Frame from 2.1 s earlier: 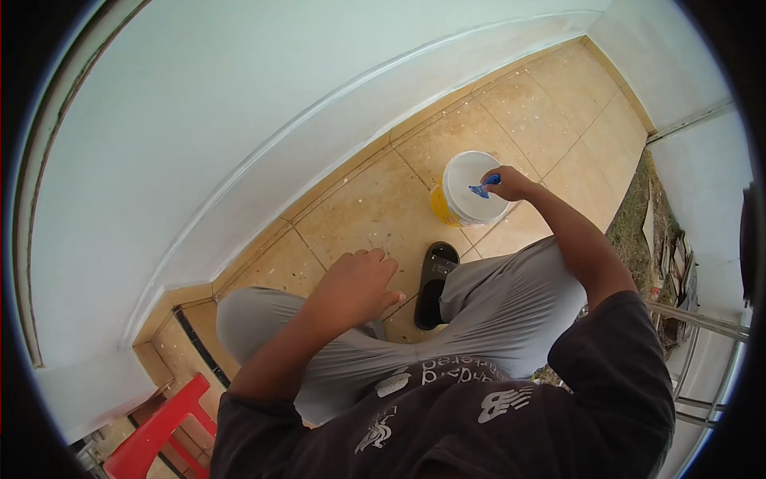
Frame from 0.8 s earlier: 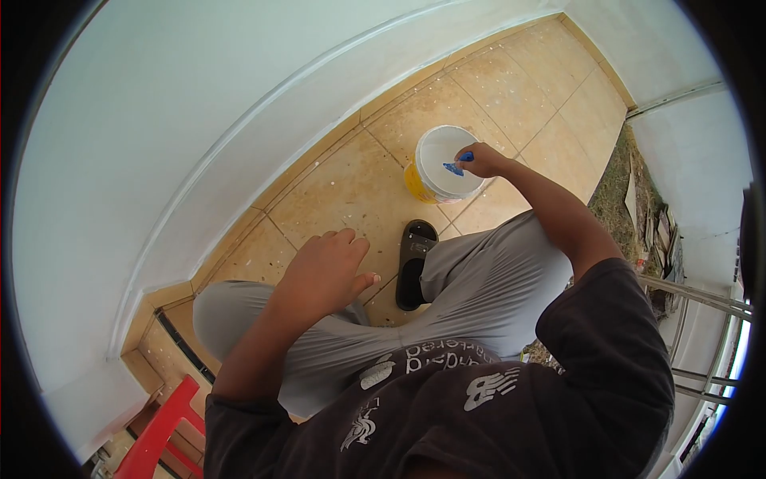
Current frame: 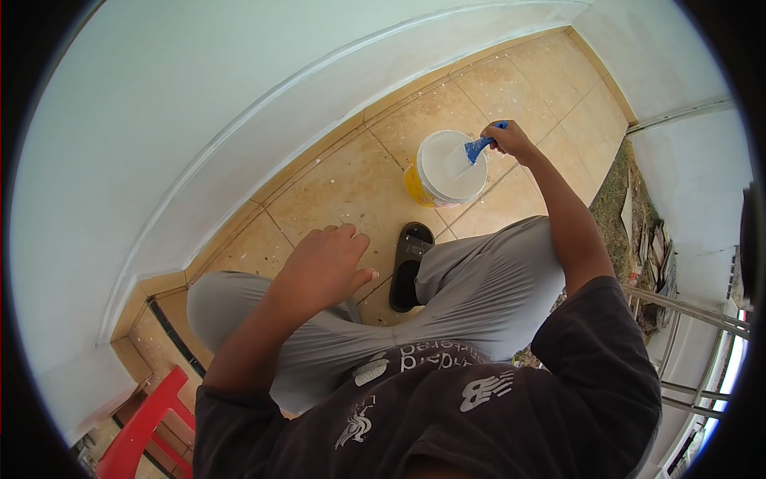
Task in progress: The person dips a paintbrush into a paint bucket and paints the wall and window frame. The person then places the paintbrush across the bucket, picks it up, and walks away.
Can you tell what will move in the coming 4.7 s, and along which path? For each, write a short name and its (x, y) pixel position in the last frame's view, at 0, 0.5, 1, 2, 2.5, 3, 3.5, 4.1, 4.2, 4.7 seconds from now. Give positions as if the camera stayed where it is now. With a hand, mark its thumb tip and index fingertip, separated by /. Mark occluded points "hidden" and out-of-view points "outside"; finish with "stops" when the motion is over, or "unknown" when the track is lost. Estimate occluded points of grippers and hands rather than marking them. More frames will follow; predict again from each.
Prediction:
blue-handled paintbrush: (475, 148) (472, 166) (470, 169) (470, 170) (471, 170) (470, 170) (491, 168) (496, 177) stops
right hand: (486, 131)/(484, 139) (477, 147)/(480, 155) (473, 150)/(475, 157) (473, 150)/(476, 157) (473, 150)/(477, 157) (473, 150)/(476, 157) (507, 151)/(503, 159) (517, 178)/(516, 183) stops

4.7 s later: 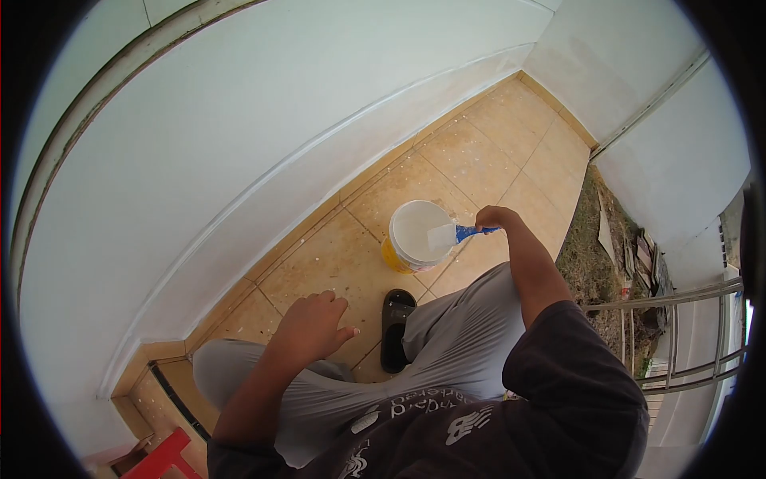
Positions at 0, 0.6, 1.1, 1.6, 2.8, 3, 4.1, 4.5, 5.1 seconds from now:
blue-handled paintbrush: (463, 232) (465, 235) (465, 231) (468, 232) (473, 230) (474, 232) (244, 268) (155, 380) (137, 401)
left hand: (354, 334)/(339, 311) (360, 340)/(347, 320) (359, 339)/(346, 318) (357, 337)/(344, 317) (357, 336)/(342, 320) (358, 335)/(344, 319) (391, 428)/(382, 408) outside/(325, 472) outside/(280, 471)
right hand: (479, 230)/(483, 233) (477, 230)/(480, 233) (469, 225)/(478, 231) (470, 223)/(489, 222) (477, 224)/(492, 228) (478, 226)/(492, 228) (273, 280)/(273, 277) (171, 383)/(176, 380) (147, 408)/(152, 405)

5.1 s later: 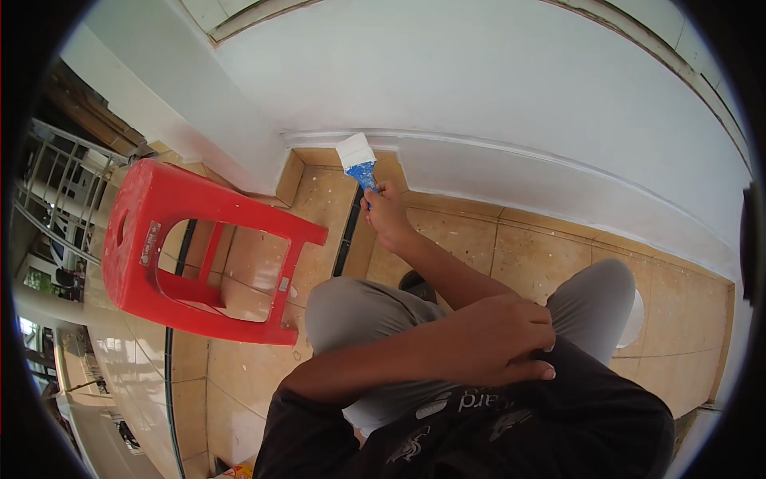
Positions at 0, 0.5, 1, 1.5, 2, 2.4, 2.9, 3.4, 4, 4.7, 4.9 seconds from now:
blue-handled paintbrush: (363, 174) (330, 166) (350, 158) (409, 161) (472, 168) (522, 177) (576, 189) (602, 201) (439, 158) (492, 177) (470, 168)
left hand: (547, 379)/(542, 351) (508, 352)/(498, 319) (507, 355)/(502, 322) (549, 404)/(549, 372) (597, 421)/(594, 394) (618, 411)/(613, 391) (616, 404)/(606, 383) (605, 411)/(598, 388) (568, 403)/(556, 376) (546, 419)/(538, 387) (537, 431)/(532, 399)
right hand: (365, 187)/(371, 191) (334, 179)/(340, 182) (350, 171)/(355, 174) (409, 175)/(415, 179) (472, 184)/(477, 188) (524, 193)/(528, 198) (581, 206)/(583, 211) (592, 229)/(597, 227) (430, 190)/(435, 187) (484, 202)/(490, 202) (458, 198)/(463, 195)

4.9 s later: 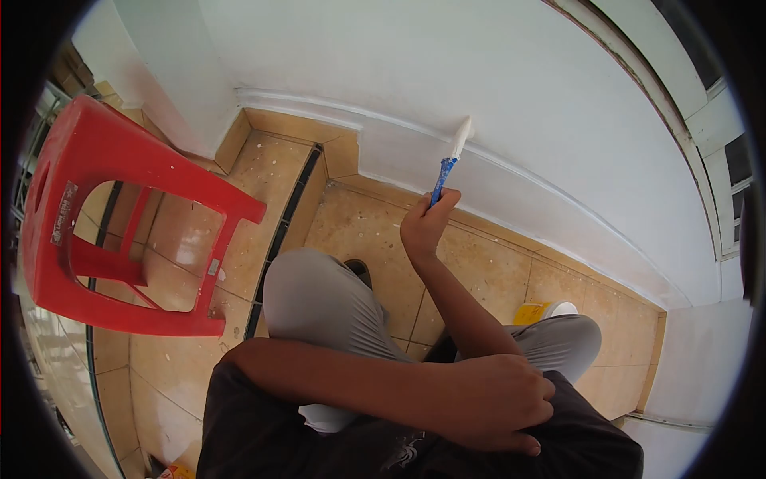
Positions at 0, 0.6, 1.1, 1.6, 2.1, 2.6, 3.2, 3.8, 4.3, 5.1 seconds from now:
blue-handled paintbrush: (448, 166) (284, 108) (266, 87) (299, 110) (221, 102) (294, 97) (539, 183) (654, 290) (657, 183) (669, 198)
left hand: (529, 450)/(516, 419) (557, 388)/(514, 350) (549, 360)/(512, 330) (485, 412)/(445, 361) (457, 379)/(418, 334) (506, 399)/(478, 358) (598, 392)/(567, 365) (588, 298)/(545, 273) (513, 275)/(484, 249) (456, 296)/(433, 271)
right hand: (428, 196)/(435, 194) (285, 143)/(290, 131) (270, 120)/(279, 112) (283, 150)/(291, 137) (228, 125)/(233, 115) (302, 128)/(309, 121) (536, 213)/(546, 210) (647, 298)/(646, 299) (638, 224)/(646, 223) (662, 222)/(663, 223)

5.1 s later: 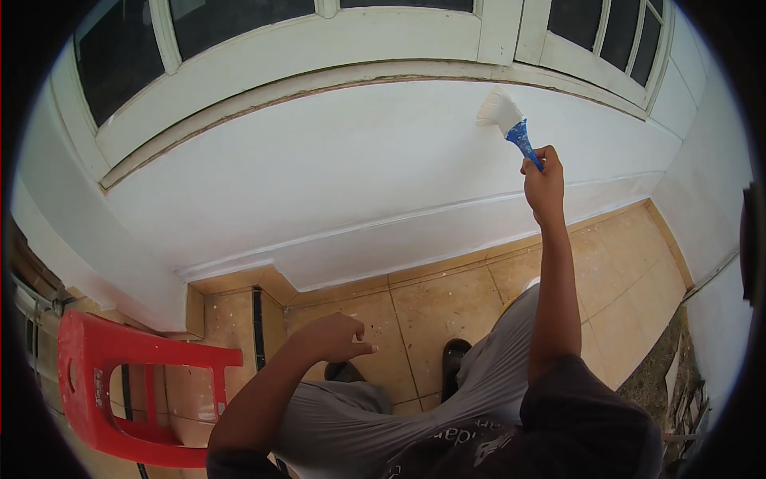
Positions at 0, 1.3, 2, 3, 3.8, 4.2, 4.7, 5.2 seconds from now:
blue-handled paintbrush: (518, 134) (358, 153) (223, 175) (198, 188) (172, 194) (132, 216) (337, 163) (597, 255)
left hand: (376, 350)/(357, 340) (410, 370)/(390, 358) (371, 379)/(352, 369) (360, 382)/(345, 370) (367, 382)/(373, 357) (372, 353)/(363, 343) (359, 367)/(335, 367) (316, 318)/(304, 327)
right hand: (528, 160)/(530, 159) (364, 191)/(369, 184) (246, 197)/(248, 190) (220, 207)/(224, 200) (187, 241)/(184, 216) (154, 225)/(153, 209) (372, 188)/(375, 178) (610, 270)/(609, 267)

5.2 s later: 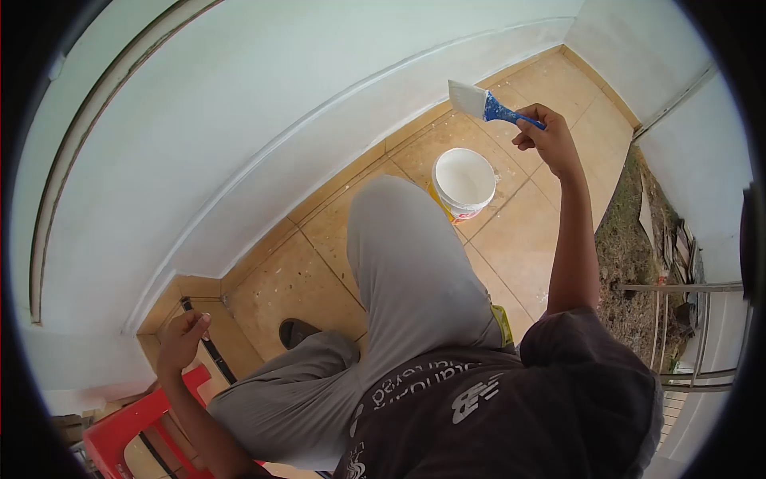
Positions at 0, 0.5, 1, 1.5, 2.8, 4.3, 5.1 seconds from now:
blue-handled paintbrush: (496, 110) (471, 172) (483, 177) (500, 171) (514, 185) stops
left hand: (207, 318)/(208, 329) (175, 324)/(179, 336) (205, 245)/(206, 253) (253, 249)/(249, 253) (240, 265)/(237, 271) (237, 270)/(234, 277) (237, 273)/(232, 280)
right hand: (521, 125)/(519, 121) (469, 166)/(471, 162) (490, 167)/(493, 170) (518, 160)/(516, 163) (531, 169)/(531, 174) (538, 178)/(540, 184) (528, 184)/(524, 188)

